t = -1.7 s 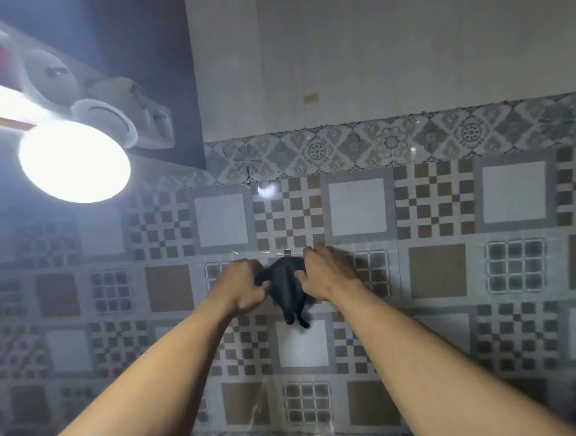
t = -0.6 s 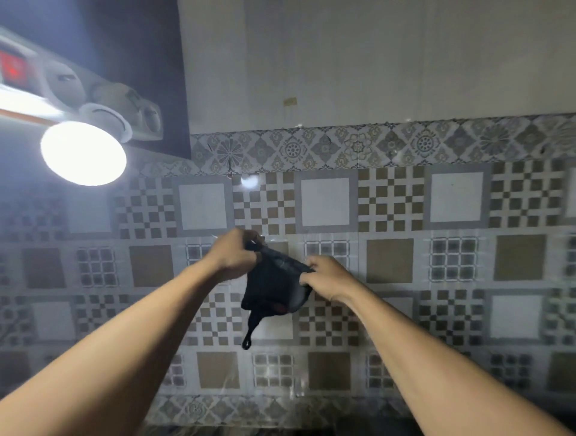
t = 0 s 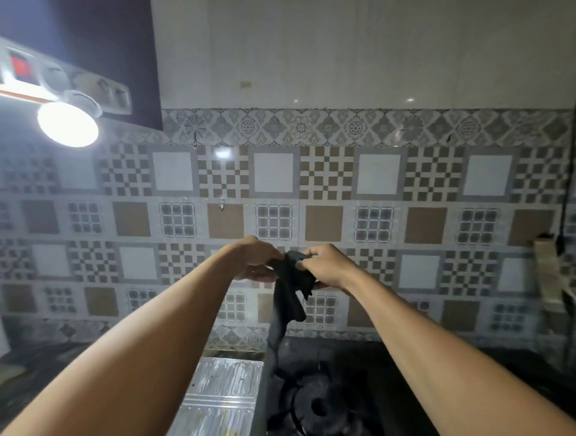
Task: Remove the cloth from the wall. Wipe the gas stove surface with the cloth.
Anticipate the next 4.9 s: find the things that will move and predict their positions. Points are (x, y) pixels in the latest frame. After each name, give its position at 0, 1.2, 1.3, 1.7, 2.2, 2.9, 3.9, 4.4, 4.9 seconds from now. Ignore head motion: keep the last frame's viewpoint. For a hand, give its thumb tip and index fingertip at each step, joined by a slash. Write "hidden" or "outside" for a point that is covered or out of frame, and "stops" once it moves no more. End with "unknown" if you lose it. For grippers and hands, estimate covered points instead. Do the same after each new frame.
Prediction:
black cloth with red trim: (290, 288) (298, 274) (299, 277) (306, 272) (320, 276) (318, 300) (306, 347) (306, 352) (356, 356)
left hand: (281, 258)/(281, 265) (294, 230)/(298, 234) (287, 229)/(290, 233) (276, 242)/(281, 246) (293, 246)/(306, 246) (300, 277)/(305, 267) (277, 350)/(275, 329) (277, 352)/(275, 330) (306, 336)/(300, 322)
right hand: (299, 264)/(299, 265) (317, 279)/(309, 282) (319, 274)/(314, 278) (336, 253)/(347, 260) (325, 252)/(315, 250) (323, 286)/(320, 286) (296, 342)/(294, 332) (302, 349)/(286, 343) (345, 348)/(330, 332)

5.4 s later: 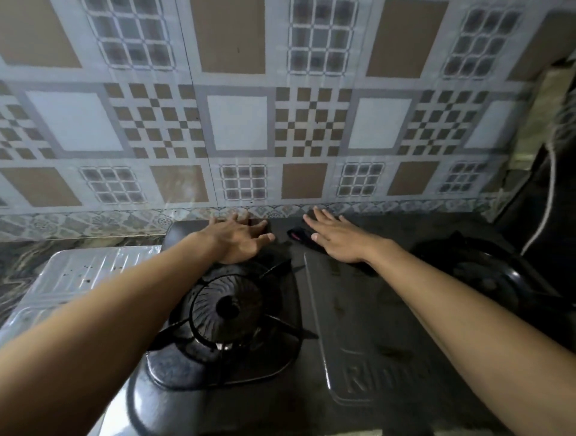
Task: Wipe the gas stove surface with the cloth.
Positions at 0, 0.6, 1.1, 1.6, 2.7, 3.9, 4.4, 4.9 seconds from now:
black cloth with red trim: (324, 243) (341, 244) (346, 240) (409, 216) (332, 289) (355, 345) (359, 385) (411, 335)
left hand: (273, 234)/(266, 218) (277, 241)/(270, 218) (288, 248)/(271, 220) (281, 251)/(272, 232) (284, 244)/(271, 221) (291, 260)/(268, 223) (293, 259)/(269, 225) (348, 279)/(333, 230)
right hand: (314, 233)/(306, 213) (330, 236)/(329, 214) (338, 235)/(335, 214) (405, 215)/(413, 199) (323, 281)/(315, 253) (343, 344)/(350, 304) (352, 394)/(351, 342) (404, 340)/(404, 305)

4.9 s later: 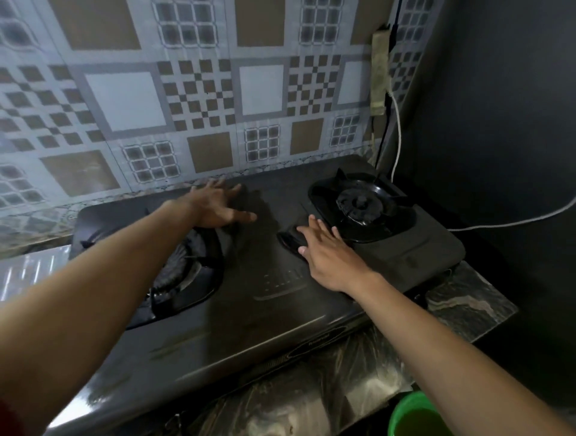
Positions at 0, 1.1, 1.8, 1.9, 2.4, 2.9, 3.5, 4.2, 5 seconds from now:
black cloth with red trim: (308, 243) (292, 184) (312, 170) (316, 169) (323, 161) (352, 158) (309, 175) (281, 197) (260, 208)
left hand: (254, 215)/(240, 183) (271, 220)/(255, 188) (279, 210)/(257, 188) (278, 212)/(258, 188) (279, 211)/(261, 186) (278, 212)/(262, 187) (275, 217)/(249, 185) (251, 240)/(229, 198) (239, 253)/(224, 198)
right hand: (302, 246)/(301, 224) (286, 174)/(287, 171) (295, 167)/(301, 151) (304, 166)/(301, 151) (314, 161)/(307, 156) (351, 158)/(338, 159) (293, 162)/(287, 179) (256, 187)/(259, 198) (250, 212)/(248, 199)

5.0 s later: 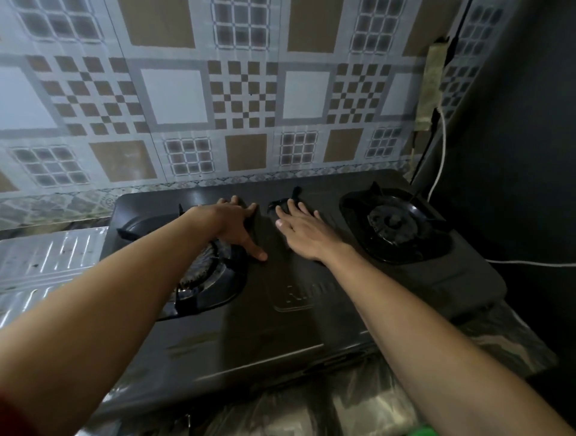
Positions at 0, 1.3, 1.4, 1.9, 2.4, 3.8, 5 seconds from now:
black cloth with red trim: (290, 216) (287, 287) (290, 292) (321, 276) (370, 284) (437, 286) (467, 275)
left hand: (264, 260)/(254, 201) (251, 268)/(244, 224) (253, 269)/(245, 223) (253, 262)/(242, 223) (297, 292)/(279, 247) (303, 294)/(284, 250) (300, 291)/(284, 251)
right hand: (279, 219)/(278, 204) (272, 303)/(272, 269) (278, 310)/(276, 275) (306, 288)/(310, 259) (358, 293)/(355, 263) (431, 291)/(426, 267) (458, 277)/(458, 259)

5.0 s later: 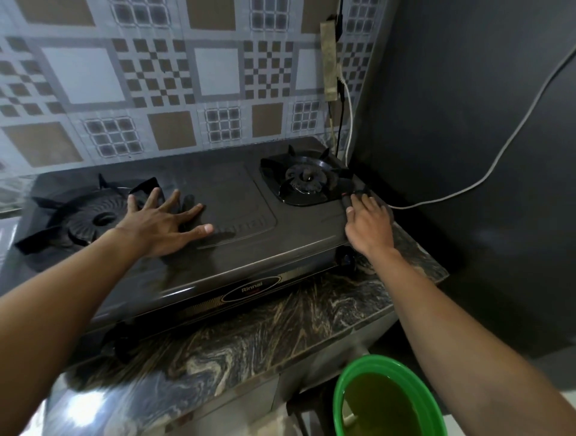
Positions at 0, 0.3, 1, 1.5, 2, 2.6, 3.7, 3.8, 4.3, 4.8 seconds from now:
black cloth with red trim: (360, 207) (304, 225) (212, 241) (119, 285) (43, 313) (129, 285) (206, 254) (188, 259) (124, 278) (49, 312)
left hand: (209, 226)/(202, 202) (203, 224)/(195, 197) (70, 277)/(52, 230) (11, 336)/(2, 271) (17, 356)/(4, 272) (19, 360)/outside (28, 337)/(6, 270) (32, 335)/(9, 272) (31, 335)/(6, 272) outside
right hand: (351, 208)/(354, 196) (296, 227)/(297, 209) (186, 249)/(194, 224) (89, 297)/(96, 266) (25, 331)/(7, 304) (103, 293)/(116, 265) (197, 266)/(203, 244) (173, 273)/(179, 251) (112, 294)/(107, 267) (30, 331)/(22, 294)

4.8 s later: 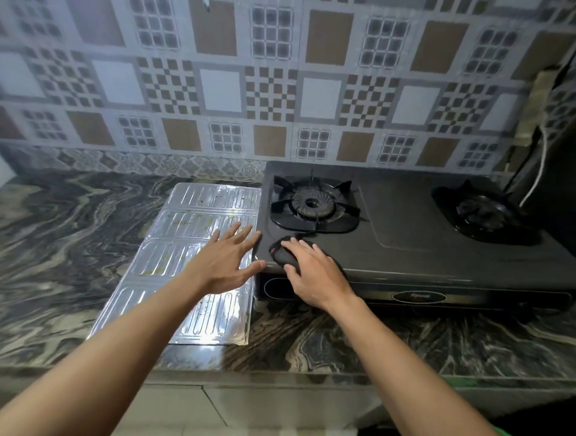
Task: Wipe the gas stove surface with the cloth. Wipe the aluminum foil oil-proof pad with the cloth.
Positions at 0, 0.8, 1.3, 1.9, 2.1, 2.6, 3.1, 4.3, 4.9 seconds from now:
black cloth with red trim: (297, 255) (268, 215) (210, 204) (170, 181) (174, 185) (195, 194) (201, 197) (245, 200) (242, 202)
left hand: (264, 261)/(258, 228) (255, 192)/(254, 193) (192, 169)/(189, 167) (155, 162)/(161, 157) (163, 168)/(169, 163) (187, 180)/(189, 177) (172, 203)/(177, 184) (174, 203)/(179, 183) (160, 223)/(176, 193)
right hand: (288, 263)/(283, 238) (279, 203)/(271, 171) (220, 192)/(221, 186) (174, 167)/(168, 151) (183, 170)/(178, 159) (204, 177)/(202, 177) (179, 192)/(190, 182) (231, 196)/(247, 188) (229, 198)/(242, 190)

